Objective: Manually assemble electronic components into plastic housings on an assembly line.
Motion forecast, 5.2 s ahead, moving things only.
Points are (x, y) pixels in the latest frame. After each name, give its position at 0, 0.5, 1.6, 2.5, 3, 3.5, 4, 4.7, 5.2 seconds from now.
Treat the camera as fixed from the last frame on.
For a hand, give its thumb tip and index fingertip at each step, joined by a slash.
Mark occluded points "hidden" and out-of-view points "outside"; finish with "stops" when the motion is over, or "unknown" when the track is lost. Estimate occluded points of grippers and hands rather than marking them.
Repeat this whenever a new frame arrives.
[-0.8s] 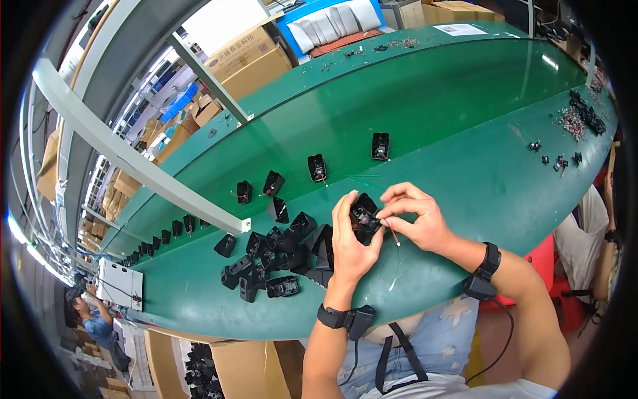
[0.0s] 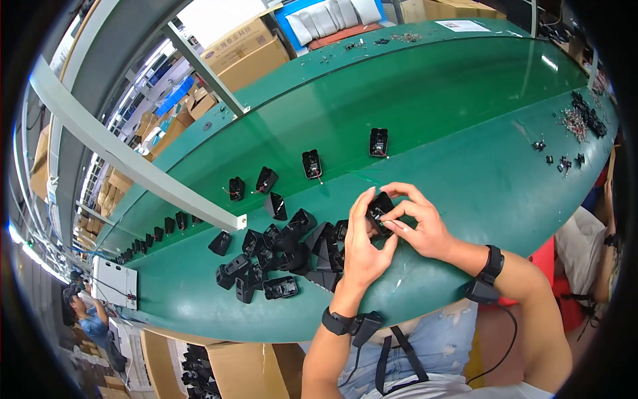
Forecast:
black plastic housing with wired component: (380, 213) (379, 212) (400, 151) (377, 142) stops
black plastic housing: hidden hidden (358, 232) (364, 249) (376, 234) (370, 224) (375, 224) (366, 225) (367, 221)
bunch of small wired components: (557, 159) (557, 159) (557, 159) (557, 159) (542, 157) (505, 215) (461, 209) (390, 212) (390, 212)
left hand: (395, 231)/(368, 188) (387, 229)/(357, 187) (369, 224)/(359, 207) (374, 252)/(368, 228) (382, 241)/(381, 214) (383, 232)/(363, 203) (382, 233)/(371, 201) (371, 238)/(364, 203) (378, 237)/(377, 207)
right hand: (388, 223)/(387, 218) (403, 229)/(382, 221) (405, 174)/(400, 159) (561, 149)/(577, 148) (503, 150)/(501, 143) (468, 208)/(478, 178) (436, 204)/(433, 183) (390, 203)/(387, 195) (389, 204)/(387, 199)

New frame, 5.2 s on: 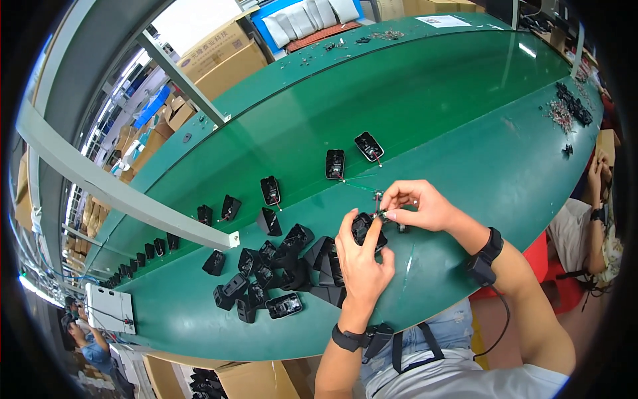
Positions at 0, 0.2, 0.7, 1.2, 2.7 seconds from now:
small wired electronic component: (382, 214) (380, 213) (377, 217) (376, 213) (375, 227)
left hand: (378, 246)/(376, 217) (379, 243)/(375, 215) (377, 239)/(347, 209) (374, 245)/(338, 209) (359, 240)/(341, 207)
right hand: (388, 213)/(385, 208) (387, 212)/(386, 206) (381, 219)/(381, 210) (382, 215)/(375, 206) (383, 226)/(376, 217)

